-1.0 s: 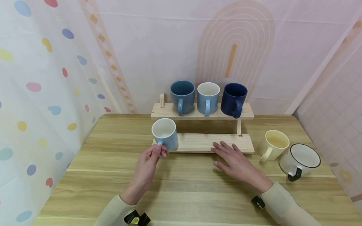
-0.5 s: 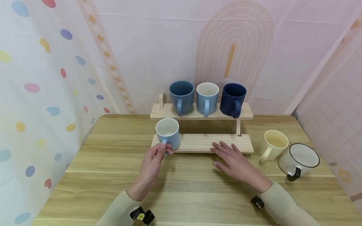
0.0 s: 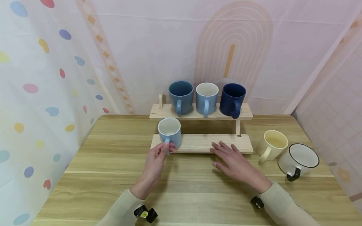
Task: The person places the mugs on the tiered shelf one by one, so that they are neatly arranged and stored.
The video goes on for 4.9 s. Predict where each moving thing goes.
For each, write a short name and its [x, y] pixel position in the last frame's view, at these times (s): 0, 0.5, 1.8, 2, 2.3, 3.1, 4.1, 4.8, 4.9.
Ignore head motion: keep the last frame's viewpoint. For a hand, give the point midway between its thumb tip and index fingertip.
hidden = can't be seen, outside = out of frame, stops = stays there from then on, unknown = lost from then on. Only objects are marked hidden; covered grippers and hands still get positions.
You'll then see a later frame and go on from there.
left hand: [164, 145] [167, 144] [156, 144] [150, 142] [147, 140] [149, 143] unknown

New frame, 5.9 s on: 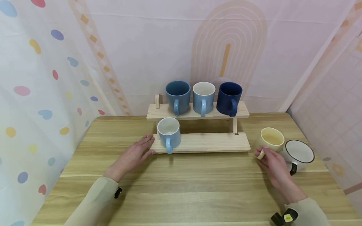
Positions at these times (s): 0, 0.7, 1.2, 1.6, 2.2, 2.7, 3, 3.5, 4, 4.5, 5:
pale yellow mug: [269, 142] [271, 137] [272, 131] [265, 131] [249, 133] [233, 135] [224, 136] [212, 137] [205, 136] [199, 135] [196, 133]
right hand: [250, 146] [255, 144] [258, 144] [255, 147] [241, 151] [226, 153] [218, 155] [205, 153] [197, 151] [189, 148] [186, 146]

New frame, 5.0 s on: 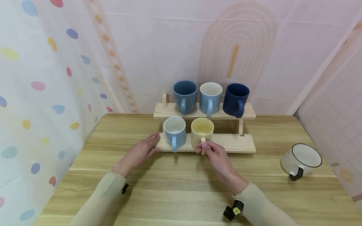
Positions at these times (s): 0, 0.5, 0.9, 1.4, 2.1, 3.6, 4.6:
right hand: [192, 145] [190, 144] [190, 144] [190, 142] [193, 142] [272, 146] [314, 164]

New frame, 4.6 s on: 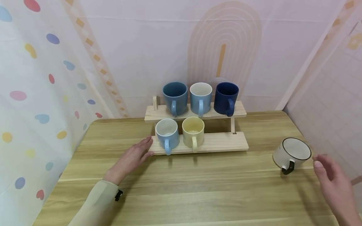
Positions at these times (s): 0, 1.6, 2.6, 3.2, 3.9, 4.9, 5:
white mug with black rim and handle: [292, 154] [291, 154] [295, 149] [292, 144] [281, 138] [259, 134] [256, 134]
right hand: [304, 158] [280, 162] [284, 161] [283, 158] [274, 155] [250, 153] [248, 154]

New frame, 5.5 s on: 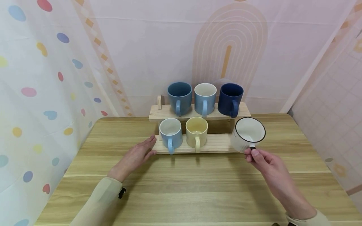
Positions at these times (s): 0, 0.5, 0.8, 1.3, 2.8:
white mug with black rim and handle: [248, 135] [238, 136] [234, 136] [228, 135] hidden
right hand: [239, 155] [230, 153] [226, 151] [220, 150] unknown

